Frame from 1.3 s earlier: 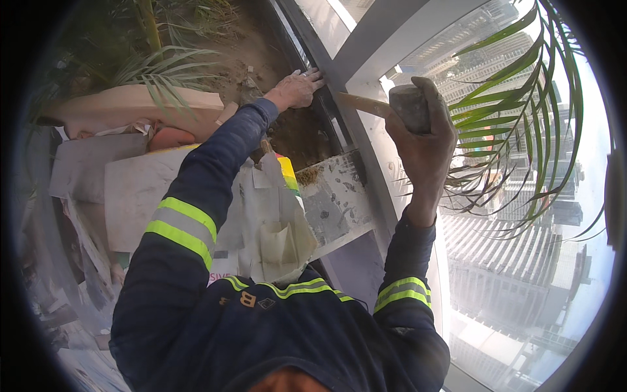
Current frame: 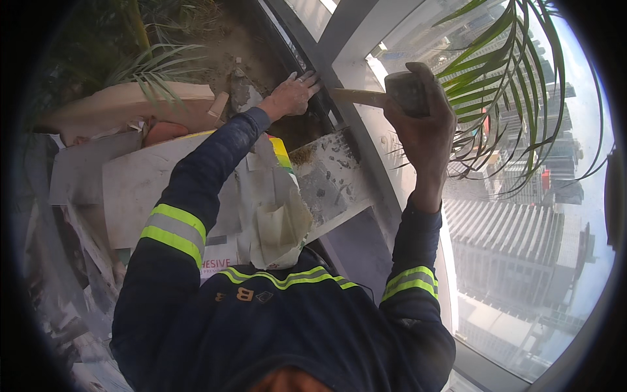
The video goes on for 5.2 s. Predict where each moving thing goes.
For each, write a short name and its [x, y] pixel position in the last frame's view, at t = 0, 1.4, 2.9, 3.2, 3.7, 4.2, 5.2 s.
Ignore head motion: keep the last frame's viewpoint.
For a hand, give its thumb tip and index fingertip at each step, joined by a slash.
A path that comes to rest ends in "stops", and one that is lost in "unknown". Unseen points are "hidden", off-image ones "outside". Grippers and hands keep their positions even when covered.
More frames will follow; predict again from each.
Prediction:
rubber mallet with wooden handle: [395, 97] [393, 99] [437, 205] [439, 213] [416, 159] [387, 89] [388, 97]
left hand: [302, 96]/[319, 80] [300, 95]/[318, 81] [344, 171]/[350, 143] [336, 148]/[341, 122] [310, 113]/[322, 96] [313, 116]/[326, 98] [313, 116]/[327, 99]
right hand: [389, 100]/[408, 66] [384, 100]/[407, 68] [438, 213]/[470, 198] [440, 222]/[470, 207] [412, 165]/[442, 139] [383, 95]/[402, 58] [385, 99]/[402, 65]

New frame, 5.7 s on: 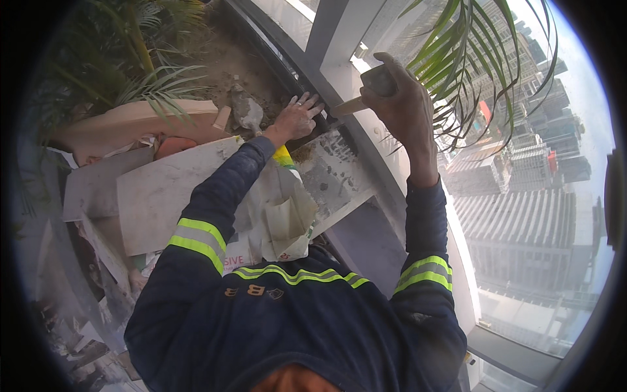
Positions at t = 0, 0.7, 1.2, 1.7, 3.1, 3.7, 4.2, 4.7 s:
rubber mallet with wooden handle: [370, 89] [311, 26] outside outside outside outside outside outside
left hand: [311, 123]/[321, 106] [286, 62]/[281, 49] [280, 39]/[271, 29] stops
right hand: [366, 95]/[378, 60] [317, 30]/outside outside [222, 2]/outside outside outside outside [232, 2]/outside

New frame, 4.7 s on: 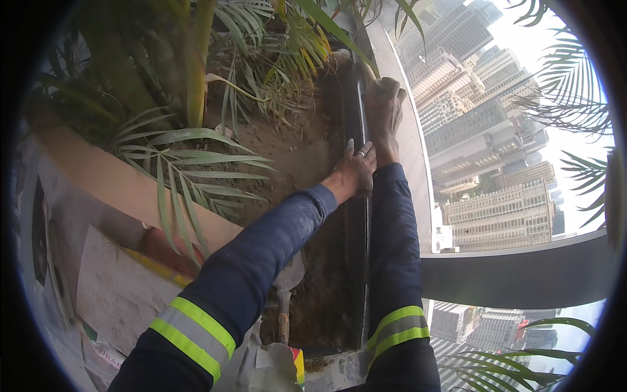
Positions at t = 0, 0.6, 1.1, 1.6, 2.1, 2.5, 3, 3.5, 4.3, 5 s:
rubber mallet with wooden handle: [376, 85] [384, 101] [411, 130] [402, 174] [412, 208] [392, 265] outside outside [384, 385] [392, 375]
left hand: [377, 179]/[375, 156] [370, 179]/[368, 160] [374, 190]/[377, 167] [373, 234]/[371, 212] [370, 246]/[372, 221] [371, 288]/[378, 264] [354, 333]/[365, 314] [348, 304]/[365, 286] [344, 273]/[371, 261] [346, 270]/[373, 258]
right hand: [370, 86]/[387, 79] [372, 106]/[394, 98] [398, 137]/[425, 127] [387, 181]/[413, 172] [396, 220]/[427, 211] [377, 275]/[405, 270] outside outside outside/[411, 391] [392, 383]/[413, 378]

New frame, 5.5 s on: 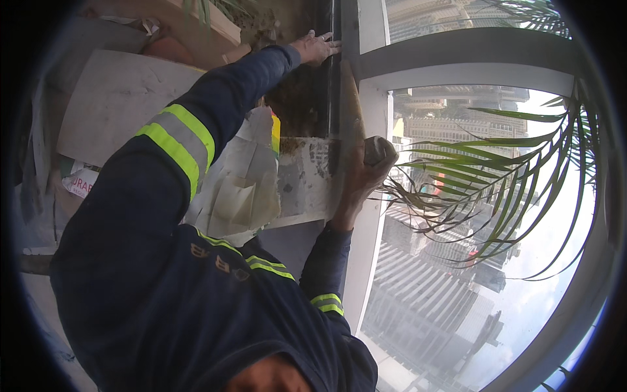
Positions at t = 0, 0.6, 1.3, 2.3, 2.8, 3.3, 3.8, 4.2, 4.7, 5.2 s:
rubber mallet with wooden handle: [362, 135] [363, 129] [364, 104] [363, 222] [359, 226] [361, 226] [361, 214] [362, 223] [371, 212] [358, 215]
left hand: [315, 57]/[341, 48] [318, 55]/[341, 47] [318, 46]/[339, 36] [324, 102]/[332, 88] [324, 128]/[331, 109] [325, 134]/[333, 116] [320, 113]/[335, 84] [299, 89]/[326, 72] [312, 136]/[328, 134] [313, 123]/[338, 109]
right hand: [362, 146]/[381, 144] [361, 137]/[380, 137] [363, 118]/[380, 121] [356, 244]/[376, 247] [351, 241]/[372, 244] [354, 241]/[375, 243] [359, 233]/[378, 233] [365, 245]/[379, 245] [375, 234]/[391, 233] [358, 231]/[376, 232]

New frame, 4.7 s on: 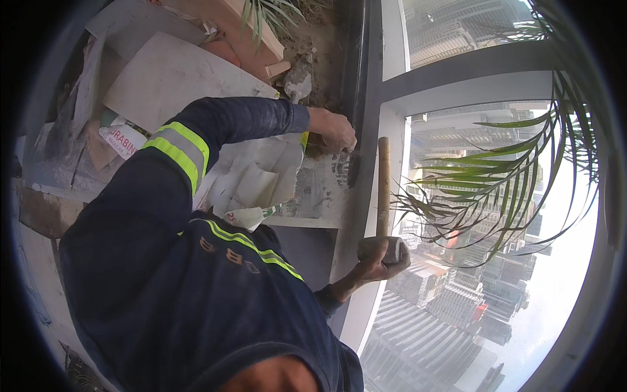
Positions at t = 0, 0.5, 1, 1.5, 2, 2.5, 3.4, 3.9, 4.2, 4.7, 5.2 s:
rubber mallet with wooden handle: [383, 220] [371, 220] [360, 215] [375, 240] [370, 245] [367, 223] [362, 216] [360, 218] [364, 219] [361, 219] [358, 217]
left hand: [333, 149]/[348, 151] [335, 140]/[359, 130] unknown
right hand: [386, 242]/[402, 243] [370, 236]/[387, 239] [358, 233]/[375, 232] [369, 260]/[387, 265] [358, 259]/[379, 264] [357, 232]/[376, 235] [353, 226]/[371, 227] [350, 227]/[369, 228] [352, 231]/[371, 234] [350, 231]/[367, 233] [348, 229]/[365, 230]

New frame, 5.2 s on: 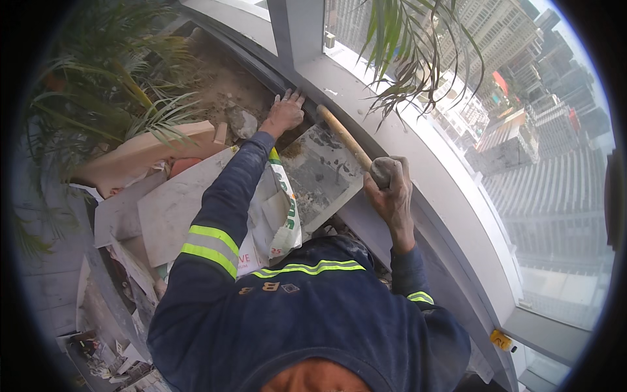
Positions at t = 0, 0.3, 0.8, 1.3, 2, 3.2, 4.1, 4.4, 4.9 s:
rubber mallet with wooden handle: [363, 159] [368, 159] [399, 171] [401, 169] [399, 120] [357, 59] [348, 51] [352, 54] [309, 35]
left hand: [298, 112]/[303, 92] [301, 113]/[303, 93] [353, 155]/[344, 128] [340, 134]/[326, 114] [364, 162]/[356, 142] [301, 104]/[304, 90] [302, 110]/[308, 93] [300, 111]/[305, 93] [271, 93]/[282, 72]
right hand: [368, 175]/[379, 162] [373, 176]/[386, 163] [407, 190]/[423, 179] [409, 190]/[425, 180] [417, 112]/[425, 96] [338, 40]/[343, 50] [339, 36]/[328, 46] [353, 37]/[333, 43] [292, 36]/[295, 22]

